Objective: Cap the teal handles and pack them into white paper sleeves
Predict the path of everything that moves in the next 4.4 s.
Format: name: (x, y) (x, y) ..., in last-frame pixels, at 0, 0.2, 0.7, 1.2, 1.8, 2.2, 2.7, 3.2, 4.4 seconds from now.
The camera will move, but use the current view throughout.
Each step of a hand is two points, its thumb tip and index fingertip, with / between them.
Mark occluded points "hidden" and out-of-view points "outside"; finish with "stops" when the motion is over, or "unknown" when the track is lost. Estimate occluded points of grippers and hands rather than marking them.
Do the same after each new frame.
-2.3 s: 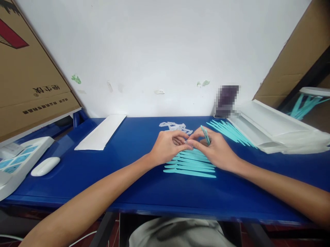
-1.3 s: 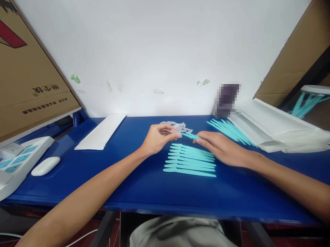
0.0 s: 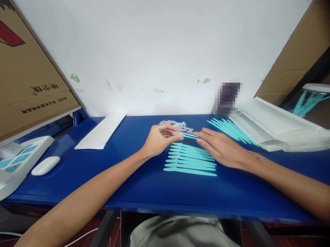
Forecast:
pair of teal handles: (195, 137) (195, 137) (193, 142) (194, 142) (192, 139) (188, 138) (193, 141) stops
pair of teal handles: (191, 148) (191, 148) (191, 148) (191, 148) (191, 148) (191, 148) (191, 148) (190, 147) (205, 122)
clear plastic caps: hidden hidden hidden hidden hidden hidden hidden (170, 133) (168, 141)
left hand: (185, 140)/(179, 133) (185, 140)/(179, 134) (188, 144)/(185, 141) (189, 144)/(180, 144) (185, 140)/(182, 138) (166, 130)/(164, 134) (166, 133)/(168, 130) (167, 135)/(167, 135) (168, 143)/(168, 143)
right hand: (199, 142)/(190, 135) (198, 142)/(190, 135) (196, 146)/(188, 142) (196, 145)/(187, 147) (196, 140)/(187, 140) (191, 141)/(189, 139) (194, 151)/(193, 145) (199, 150)/(196, 150) (199, 137)/(202, 129)

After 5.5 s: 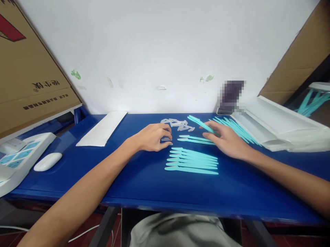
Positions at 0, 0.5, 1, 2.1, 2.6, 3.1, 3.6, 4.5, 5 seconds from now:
pair of teal handles: (202, 125) (202, 126) (201, 128) (199, 131) (199, 132) (198, 133) (198, 134) (187, 140) (188, 139)
clear plastic caps: (168, 141) (167, 139) (167, 139) (163, 139) (166, 142) (168, 141) (170, 139) (173, 141) (177, 138)
left hand: (170, 143)/(170, 143) (167, 133)/(164, 133) (162, 134)/(170, 136) (162, 135)/(169, 137) (163, 142)/(167, 143) (167, 135)/(170, 132) (168, 143)/(168, 144) (170, 141)/(170, 143) (177, 138)/(178, 139)
right hand: (203, 132)/(201, 132) (202, 134)/(200, 133) (202, 135)/(200, 134) (202, 135)/(199, 136) (201, 136)/(198, 136) (203, 136)/(197, 136) (203, 137)/(196, 132) (199, 144)/(186, 138) (198, 142)/(185, 136)

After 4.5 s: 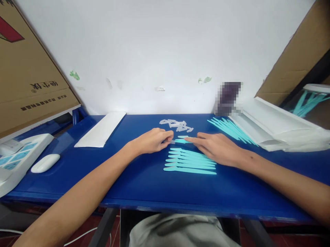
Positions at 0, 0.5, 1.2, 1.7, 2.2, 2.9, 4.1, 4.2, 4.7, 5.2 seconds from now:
pair of teal handles: (186, 141) (186, 140) (189, 138) (192, 143) (193, 145) stops
pair of teal handles: (192, 154) (192, 154) (192, 154) (192, 154) (192, 154) (190, 153) (199, 139) (200, 136) (203, 131) (202, 126)
clear plastic caps: (172, 141) (175, 139) (181, 137) (181, 142) (183, 144) stops
clear plastic caps: hidden hidden hidden hidden hidden hidden (173, 129) (172, 129) (171, 134) (169, 139)
left hand: (168, 142)/(169, 143) (175, 139)/(176, 140) (182, 134)/(174, 143) (163, 126)/(159, 132) (163, 129)/(164, 126) (167, 131)/(171, 127) (171, 135)/(175, 132) (171, 135)/(174, 131) (170, 139)/(172, 138) (160, 137)/(170, 140)
right hand: (197, 145)/(185, 138) (196, 142)/(184, 137) (199, 141)/(185, 134) (199, 146)/(195, 144) (198, 146)/(197, 144) (196, 156)/(194, 158) (202, 144)/(207, 144) (201, 141)/(206, 142) (202, 133)/(206, 138) (203, 129)/(202, 129)

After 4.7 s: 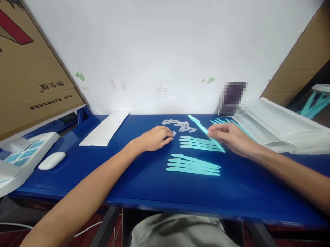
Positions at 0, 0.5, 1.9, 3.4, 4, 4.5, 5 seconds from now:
pair of teal handles: (206, 132) (205, 127) (212, 121) (201, 133) (196, 138) stops
clear plastic caps: (173, 134) (172, 139) (171, 143) (172, 141) (172, 140) (176, 137) (181, 139)
left hand: (173, 139)/(175, 138) (163, 137)/(173, 140) (170, 138)/(174, 139) (169, 143)/(168, 145) (168, 140)/(172, 138) (176, 139)/(180, 138) (179, 139)/(184, 139)
right hand: (206, 134)/(209, 138) (207, 130)/(205, 129) (210, 121)/(207, 132) (203, 136)/(200, 136) (203, 140)/(198, 136) (205, 143)/(193, 136) (203, 143)/(194, 137)

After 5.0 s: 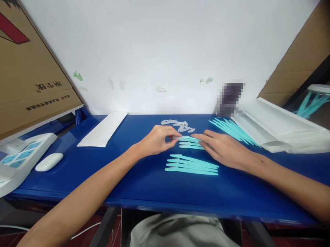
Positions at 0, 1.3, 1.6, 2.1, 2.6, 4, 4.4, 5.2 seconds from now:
pair of teal handles: (193, 139) (198, 146) (195, 145) (199, 149) stops
pair of teal handles: (193, 162) (193, 162) (193, 162) (193, 162) (189, 161) (199, 126) (208, 125) (209, 124)
clear plastic caps: (179, 139) (190, 143) (184, 145) stops
clear plastic caps: hidden hidden hidden (165, 131) (166, 135) (166, 131) (169, 140) (166, 140)
left hand: (178, 139)/(183, 139) (195, 148)/(185, 145) (167, 131)/(170, 131) (160, 132)/(167, 132) (165, 135)/(168, 137) (166, 133)/(167, 134) (169, 141)/(169, 141) (169, 138)/(168, 137)
right hand: (201, 143)/(192, 137) (201, 146)/(198, 153) (198, 140)/(197, 142) (196, 159)/(197, 157) (196, 164)/(193, 164) (205, 131)/(201, 133) (201, 138)/(199, 130) (206, 132)/(202, 130)

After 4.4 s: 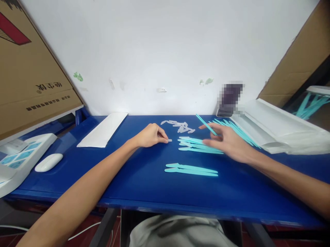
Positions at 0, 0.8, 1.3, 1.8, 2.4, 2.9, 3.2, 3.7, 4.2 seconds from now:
pair of teal handles: (208, 126) (209, 125) (206, 127) (200, 130) (198, 139) (189, 149) stops
clear plastic caps: (169, 141) (167, 141) (167, 141) (169, 142) (170, 144) (176, 151) stops
left hand: (170, 142)/(169, 142) (169, 138)/(168, 138) (167, 137)/(170, 138) (169, 144)/(172, 143) (169, 146)/(169, 145) (175, 153)/(172, 154) (173, 154)/(173, 153) stops
right hand: (202, 139)/(199, 131) (206, 133)/(202, 131) (202, 135)/(200, 133) (204, 136)/(199, 133) (201, 142)/(197, 143) (202, 153)/(189, 149) (201, 154)/(190, 151) stops

